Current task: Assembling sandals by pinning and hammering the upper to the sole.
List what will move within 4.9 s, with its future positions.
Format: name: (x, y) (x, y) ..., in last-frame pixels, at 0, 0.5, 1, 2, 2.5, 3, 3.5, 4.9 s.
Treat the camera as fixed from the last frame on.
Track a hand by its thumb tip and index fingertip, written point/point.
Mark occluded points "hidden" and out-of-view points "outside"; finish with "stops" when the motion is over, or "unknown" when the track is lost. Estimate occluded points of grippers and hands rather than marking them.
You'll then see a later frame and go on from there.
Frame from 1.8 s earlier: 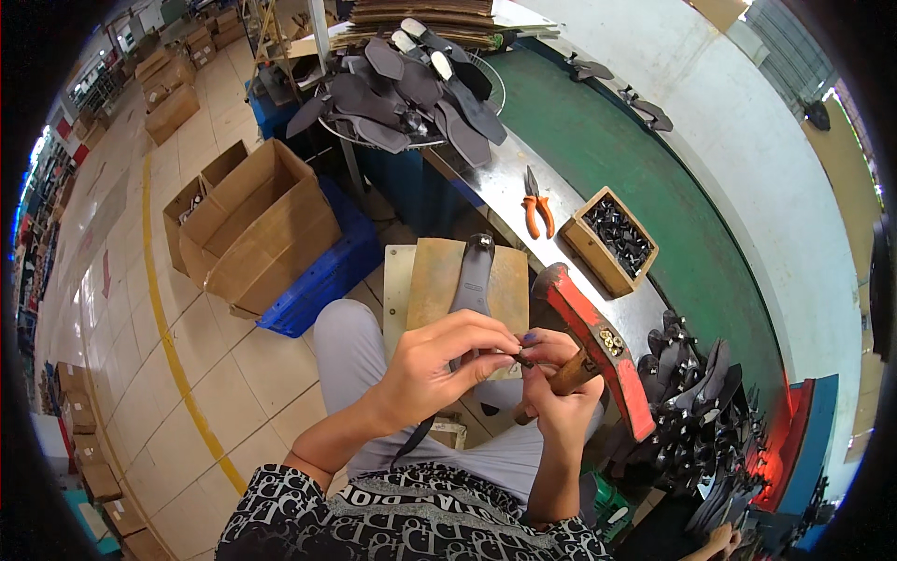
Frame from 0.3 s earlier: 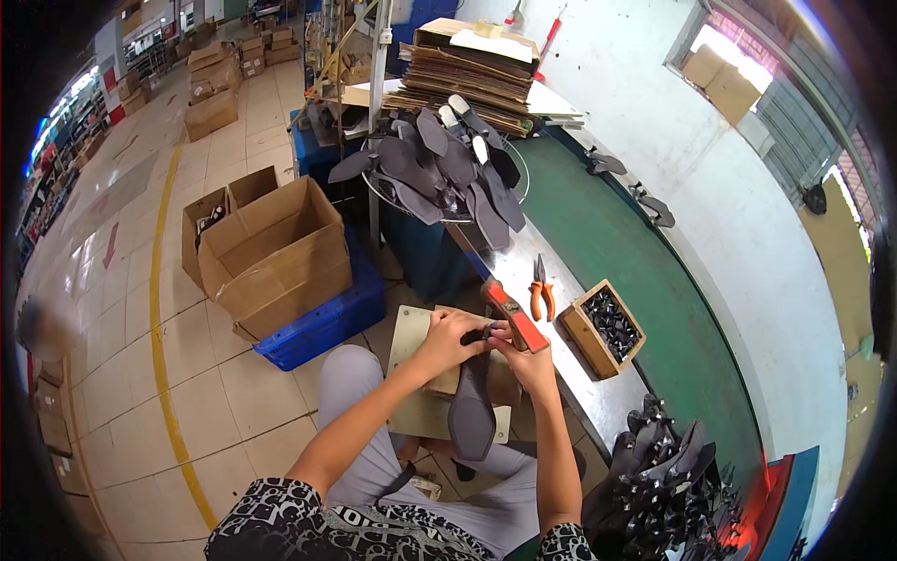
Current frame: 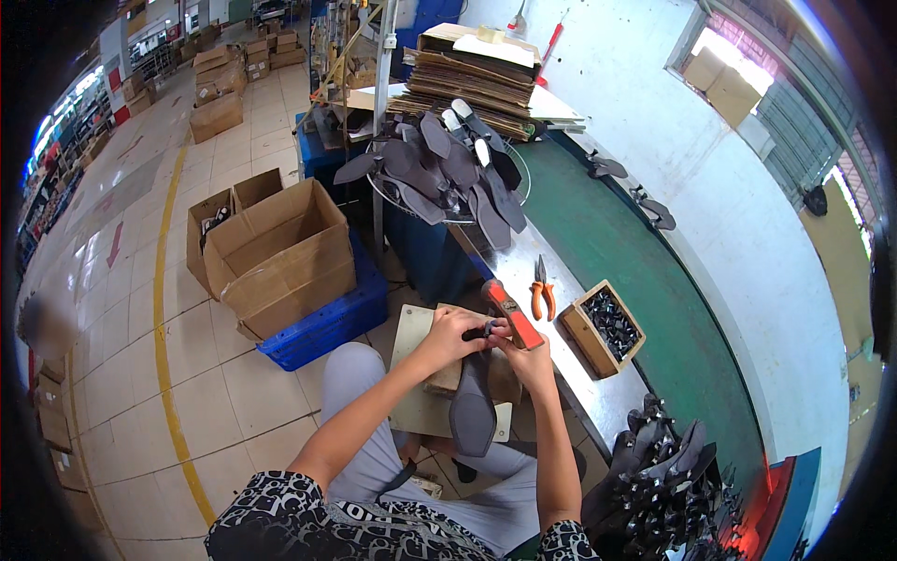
red-headed hammer with wooden handle: (514, 328) (528, 353) (536, 365) (490, 374) (490, 374) (490, 374) (490, 374) hidden
dark grey heeled sandal sole: (472, 391) (472, 390) (476, 392) (413, 499) outside outside outside hidden
small black heel tip with pin: (489, 328) (484, 330) (493, 329) (461, 462) hidden hidden hidden hidden
left hand: (486, 344)/(485, 324) (491, 343)/(490, 326) (486, 358)/(478, 292) (461, 485)/(453, 488) outside outside (594, 534)/(609, 515) (527, 275)/(541, 253)
right hand: (494, 337)/(494, 329) (521, 364)/(521, 350) (521, 371)/(524, 359) (473, 448)/(466, 418) outside/(470, 552) outside/(535, 553) outside (490, 399)/(507, 381)

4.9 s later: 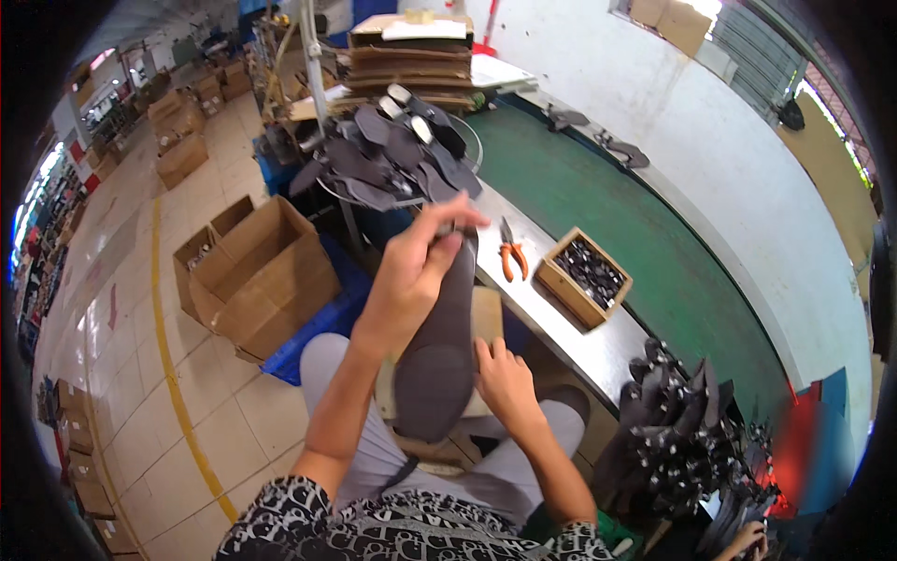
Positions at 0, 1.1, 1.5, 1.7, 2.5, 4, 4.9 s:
red-headed hammer with wooden handle: hidden (659, 429) (612, 397) (597, 389) (522, 291) (510, 310) (494, 314)
dark grey heeled sandal sole: (442, 337) (458, 317) (458, 317) (458, 317) (460, 357) (460, 361) (462, 364)
small black heel tip with pin: hidden (608, 266) (564, 385) (531, 387) (483, 297) (460, 294) (459, 299)
left hand: (464, 236)/(475, 211) (604, 270)/(598, 268) (551, 394)/(562, 347) (517, 395)/(528, 354) (462, 302)/(454, 282) (468, 307)/(462, 292) (461, 329)/(427, 266)
right hand: (480, 373)/(494, 352) (641, 418)/(629, 421) (560, 395)/(561, 373) (530, 392)/(535, 377) (488, 304)/(489, 301) (506, 327)/(498, 315) (492, 334)/(491, 318)

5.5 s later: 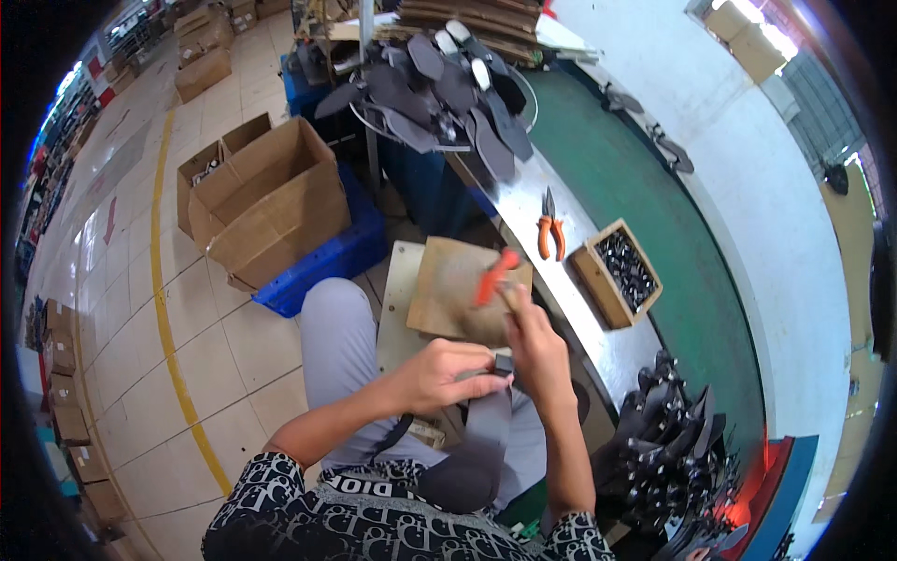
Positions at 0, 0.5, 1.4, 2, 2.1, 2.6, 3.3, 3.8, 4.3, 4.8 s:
red-headed hammer with wooden handle: (507, 299) (499, 327) (499, 327) (499, 327) (499, 327) (499, 327) (499, 327) (499, 327) (499, 327) (486, 323)
dark grey heeled sandal sole: (479, 442) (474, 498) (495, 482) (563, 293) (565, 214) (522, 120) (578, 415) outside hidden hidden
dark grey heeled sandal sole: hidden hidden (727, 430) (719, 441) (715, 445) (708, 426) (750, 496) outside (534, 487) (457, 338)
small black heel tip with pin: (503, 363) (521, 451) (610, 311) (640, 244) (637, 161) hidden hidden hidden hidden hidden
left hand: (497, 385)/(494, 376) (508, 472)/(516, 483) (515, 445)/(516, 446) (571, 300)/(573, 289) (574, 206)/(575, 201) (510, 193)/(500, 152) (452, 55)/(441, 57) (571, 544)/(574, 542) (513, 464)/(542, 452) (474, 297)/(463, 256)
right hand: (513, 326)/(520, 299) (523, 474)/(508, 435) (534, 444)/(530, 425) (694, 462)/(713, 460) (696, 460)/(707, 461) (706, 440)/(705, 443) (704, 554)/(711, 546) outside (547, 510)/(535, 490) (500, 352)/(520, 336)

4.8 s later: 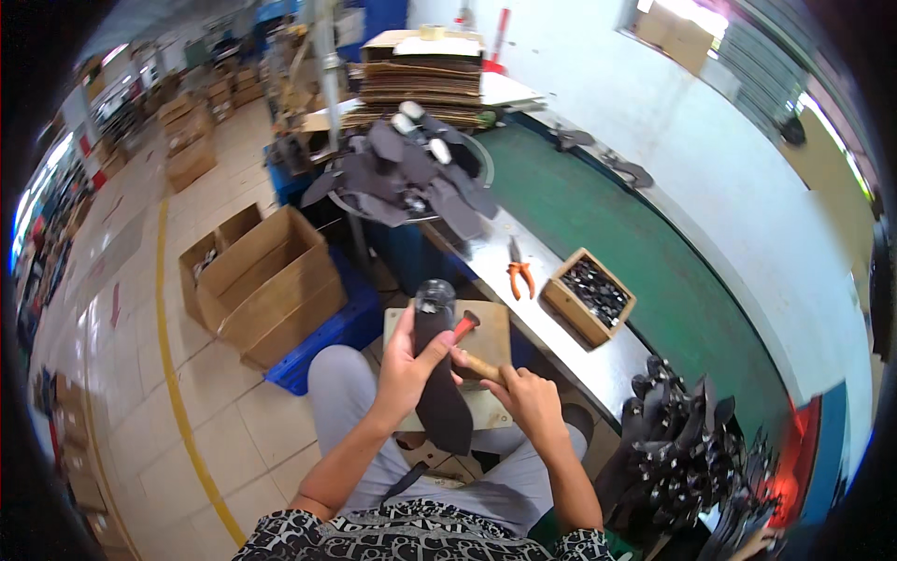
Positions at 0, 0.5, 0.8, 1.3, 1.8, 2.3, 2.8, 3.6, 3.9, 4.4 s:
red-headed hammer with wooden handle: (474, 363) (631, 441) (617, 449) (626, 425) (626, 374) (583, 369) (572, 371) (511, 299) (494, 289) (468, 305)
dark grey heeled sandal sole: (440, 372) (490, 360) (490, 360) (490, 360) (490, 360) (490, 360) (490, 360) (466, 378) stops
small black heel tip with pin: hidden hidden hidden (588, 261) (566, 361) (517, 385) (505, 376) (480, 321) (466, 312) (466, 312)
left hand: (448, 335)/(436, 305) (541, 291)/(551, 272) (568, 272)/(569, 270) (587, 262)/(586, 261) (553, 361)/(559, 348) (509, 385)/(514, 365) (498, 386)/(491, 378) (466, 322)/(462, 308) stops
right hand: (492, 387)/(508, 370) (603, 433)/(595, 448) (595, 443)/(588, 457) (600, 426)/(591, 437) (572, 381)/(577, 364) (519, 392)/(520, 381) (511, 383)/(515, 372) (489, 318)/(489, 319) (474, 313)/(477, 307) (468, 318)/(469, 305)

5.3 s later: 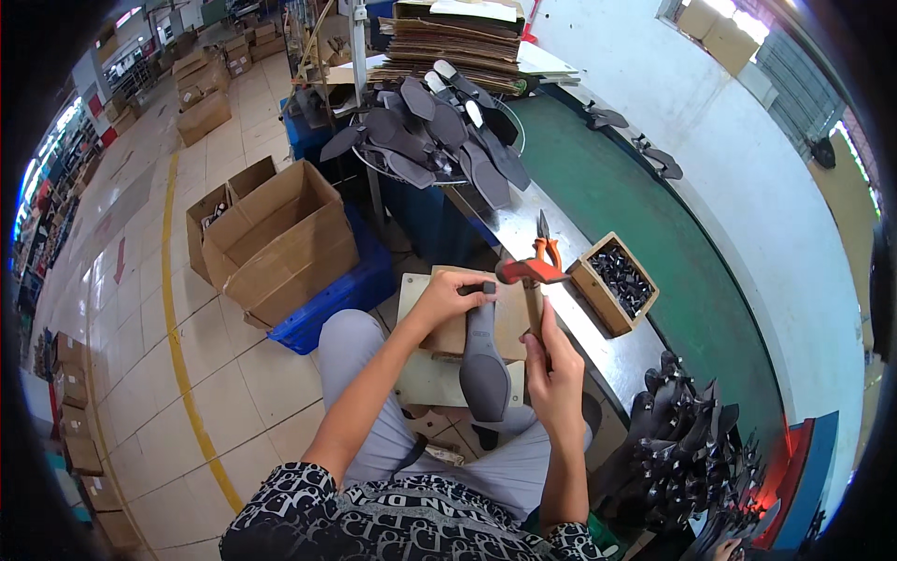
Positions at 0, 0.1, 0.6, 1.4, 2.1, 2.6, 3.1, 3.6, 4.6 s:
red-headed hammer with wooden handle: (535, 304) (525, 309) (513, 315) (487, 324) (494, 341) stops
dark grey heeled sandal sole: (482, 356) (482, 357) (484, 353) (475, 481) (471, 525) (503, 507) (551, 494) (551, 488) hidden
left hand: (491, 300)/(493, 285) (490, 302)/(492, 281) (487, 328)/(467, 251) (501, 446)/(482, 444) (513, 527)/(509, 531) (521, 484)/(507, 472) (521, 510)/(541, 476) (529, 501)/(543, 468) (748, 357)/(757, 347)
right hand: (525, 344)/(539, 301) (519, 345)/(532, 301) (515, 349)/(530, 311) (517, 364)/(500, 328) (528, 525)/(526, 493) (533, 470)/(528, 441) (618, 459)/(623, 445) (593, 468)/(593, 460) (618, 494)/(625, 489)

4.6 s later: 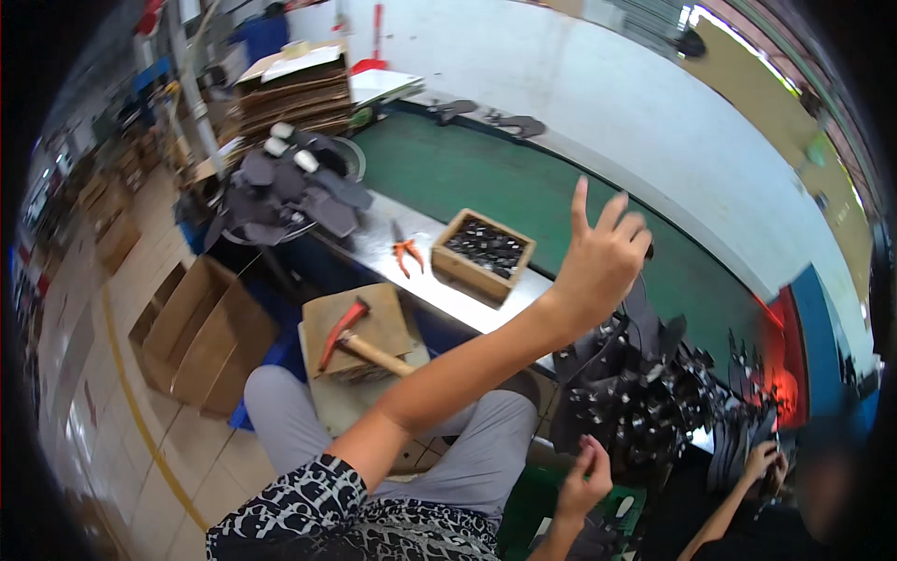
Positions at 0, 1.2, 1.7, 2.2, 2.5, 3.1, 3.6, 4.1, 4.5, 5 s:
red-headed hammer with wooden handle: (364, 349) (566, 379) (582, 405) (569, 354) (567, 363) (505, 327) (404, 314) (382, 316) (395, 311) (342, 281)
dark grey heeled sandal sole: (638, 302) (432, 304) (432, 304) (432, 304) (432, 304) (372, 365) (353, 366) (349, 367) (332, 357) (378, 372)
small black heel tip with pin: hidden hidden hidden (512, 369) (505, 380) (433, 363) (383, 348) (371, 361) (371, 345) (343, 311)
left hand: (631, 255)/(636, 240) (420, 256)/(422, 244) (463, 237)/(464, 231) (487, 380)/(505, 372) (445, 325)/(445, 306) (417, 286)/(406, 282) (356, 310)/(335, 286) (349, 330)/(331, 309) (359, 355)/(337, 322) (357, 324)/(350, 315)
right hand: (577, 450)/(585, 442) (536, 394)/(533, 398) (547, 415)/(545, 417) (523, 375)/(514, 348) (511, 384)/(503, 368) (469, 355)/(470, 351) (384, 342)/(386, 338) (370, 361)/(383, 354) (372, 353)/(382, 341) (347, 305)/(352, 306)

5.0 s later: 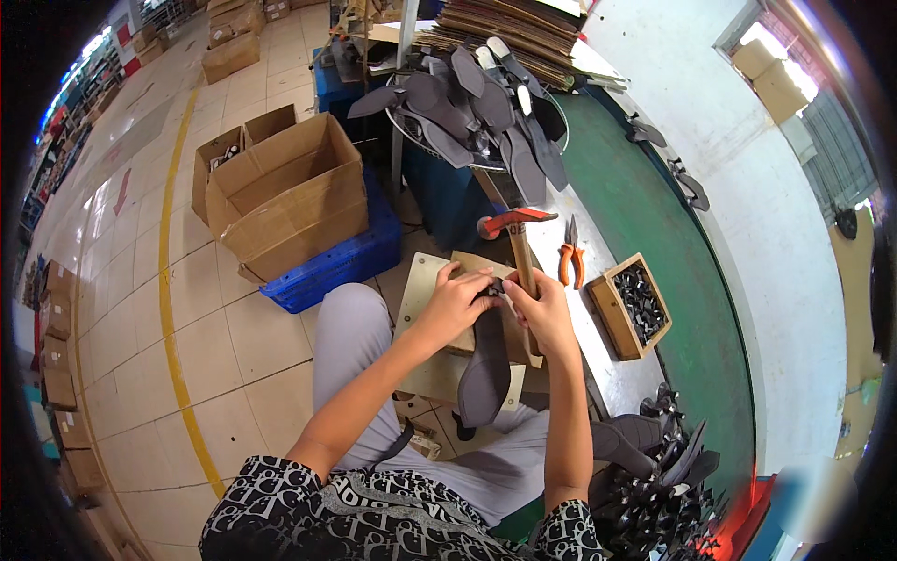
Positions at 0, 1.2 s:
red-headed hammer with wooden handle: (521, 259) (527, 321)
right hand: (507, 283)/(509, 286) (528, 359)/(545, 318)

